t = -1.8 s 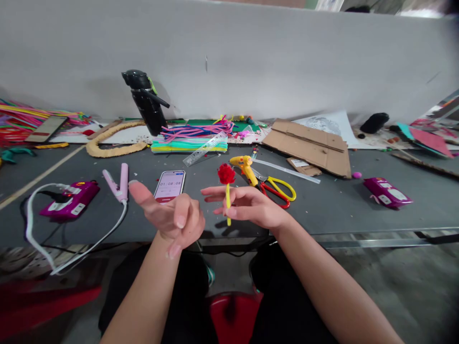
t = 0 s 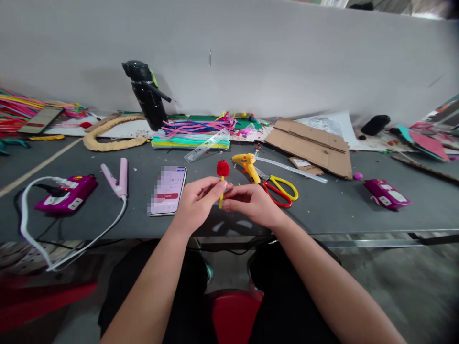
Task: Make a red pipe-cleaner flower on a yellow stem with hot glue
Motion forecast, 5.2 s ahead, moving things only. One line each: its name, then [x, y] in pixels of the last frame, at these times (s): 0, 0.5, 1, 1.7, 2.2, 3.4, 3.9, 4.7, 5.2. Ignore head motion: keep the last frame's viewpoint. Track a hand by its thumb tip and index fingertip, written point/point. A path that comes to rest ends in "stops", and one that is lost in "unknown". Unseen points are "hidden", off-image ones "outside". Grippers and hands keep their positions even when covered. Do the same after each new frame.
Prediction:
red pipe-cleaner flower with yellow stem: [223, 172] [205, 162] [228, 185] [229, 193] [228, 194] [228, 201] [228, 201] [227, 196] [227, 197]
left hand: [226, 183]/[231, 184] [205, 174]/[209, 172] [221, 190]/[220, 200] [224, 196]/[220, 207] [223, 196]/[219, 207] [222, 199]/[219, 210] [223, 200]/[220, 210] [223, 198]/[216, 210] [223, 198]/[216, 210]
right hand: [222, 206]/[221, 203] [218, 238]/[233, 238] [230, 206]/[236, 159] [227, 200]/[224, 190] [226, 200]/[224, 195] [227, 209]/[221, 199] [227, 208]/[222, 203] [226, 205]/[220, 192] [229, 202]/[222, 194]

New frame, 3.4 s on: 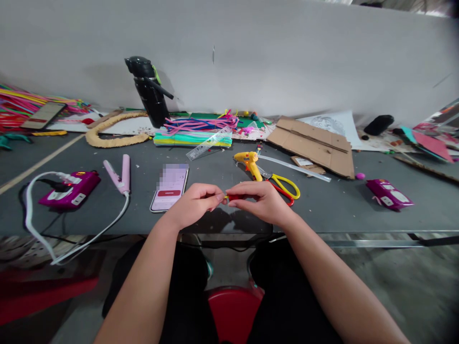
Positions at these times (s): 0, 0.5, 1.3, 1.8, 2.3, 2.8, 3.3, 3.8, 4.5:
red pipe-cleaner flower with yellow stem: [231, 198] [231, 198] [230, 193] [230, 194] [230, 194] [231, 193] [232, 189] [232, 190] [227, 188]
right hand: [230, 206]/[224, 196] [230, 205]/[225, 200] [229, 202]/[223, 189] [232, 199]/[225, 191] [232, 199]/[226, 193] [233, 201]/[225, 190] [237, 199]/[230, 181] [240, 187]/[239, 189] [255, 170]/[260, 187]

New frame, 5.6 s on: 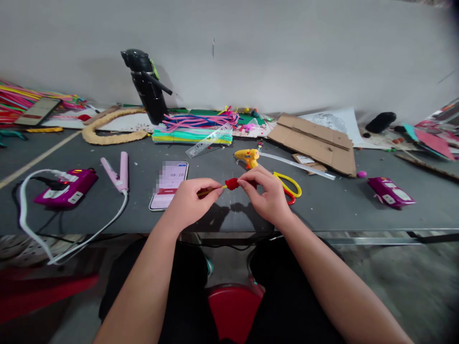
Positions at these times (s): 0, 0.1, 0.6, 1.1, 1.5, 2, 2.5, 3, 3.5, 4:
red pipe-cleaner flower with yellow stem: [231, 183] [232, 184] [228, 181] [217, 168] [219, 166] [234, 174] [226, 169] [236, 174] [234, 170] [221, 159]
left hand: [225, 191]/[225, 193] [225, 191]/[225, 194] [219, 186]/[220, 187] [213, 178]/[211, 176] [216, 178]/[215, 176] [230, 184]/[227, 183] [222, 179]/[221, 184] [232, 183]/[232, 186] [229, 180]/[229, 182] [218, 169]/[222, 174]
right hand: [241, 182]/[239, 186] [243, 180]/[242, 184] [259, 168]/[261, 186] [241, 197]/[246, 204] [236, 193]/[235, 175] [240, 182]/[240, 184] [247, 176]/[251, 190] [236, 184]/[238, 184] [241, 182]/[240, 186] [255, 174]/[259, 196]

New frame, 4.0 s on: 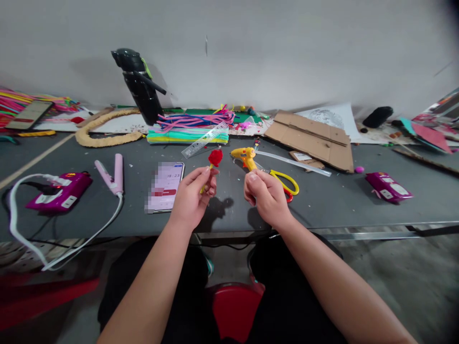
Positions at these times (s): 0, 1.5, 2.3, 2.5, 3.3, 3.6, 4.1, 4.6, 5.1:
red pipe-cleaner flower with yellow stem: [215, 159] [239, 188] [235, 195] [233, 194] [231, 190] stops
left hand: [213, 169]/[217, 173] [232, 192]/[226, 203] [226, 198]/[222, 207] [225, 197]/[221, 207] [226, 191]/[222, 201] stops
right hand: [249, 173]/[255, 196] [235, 201]/[237, 182] [230, 205]/[227, 196] [228, 203]/[225, 195] [224, 199]/[224, 187] [227, 197]/[225, 190] [225, 206]/[223, 177] [227, 194]/[226, 187] [226, 201]/[223, 186]

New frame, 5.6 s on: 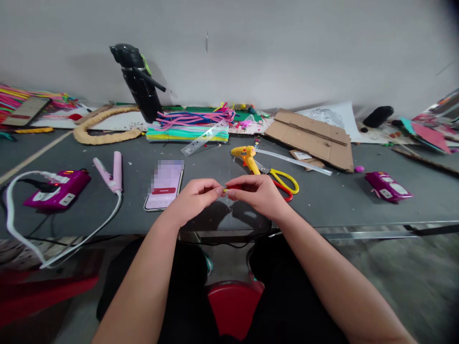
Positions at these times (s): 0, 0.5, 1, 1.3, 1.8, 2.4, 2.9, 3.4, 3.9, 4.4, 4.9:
left hand: [225, 190]/[223, 198] [226, 188]/[221, 197] [227, 189]/[225, 196] [226, 190]/[223, 197] [226, 190]/[225, 196] [226, 189]/[223, 196] [228, 188]/[230, 191] [231, 191]/[230, 194] [230, 193]/[228, 185] [230, 196]/[230, 188] [228, 193]/[227, 184]
right hand: [227, 195]/[225, 187] [226, 204]/[225, 175] [228, 191]/[227, 185] [227, 193]/[227, 186] [227, 194]/[226, 186] [226, 199]/[225, 177] [229, 193]/[227, 185] [228, 197]/[222, 182] [230, 190]/[226, 182] [230, 193]/[229, 192] [233, 191]/[230, 182]

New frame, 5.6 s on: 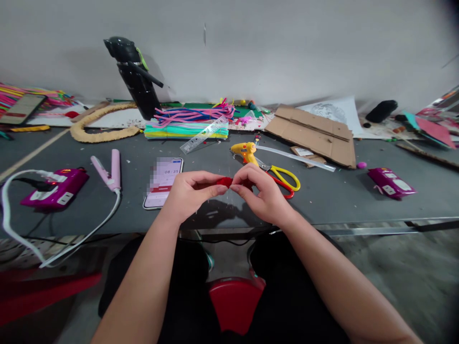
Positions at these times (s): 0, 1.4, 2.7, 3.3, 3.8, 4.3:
red pipe-cleaner flower with yellow stem: [224, 182] [226, 184] [230, 197] [234, 195] [232, 194] [231, 191]
left hand: [228, 190]/[225, 180] [231, 192]/[229, 181] [231, 199]/[224, 186] [227, 197]/[225, 198] [226, 195]/[224, 201] [227, 193]/[228, 192]
right hand: [234, 186]/[234, 189] [233, 187]/[231, 181] [231, 212]/[221, 188] [230, 205]/[227, 194] [229, 206]/[224, 186] [230, 196]/[225, 190]

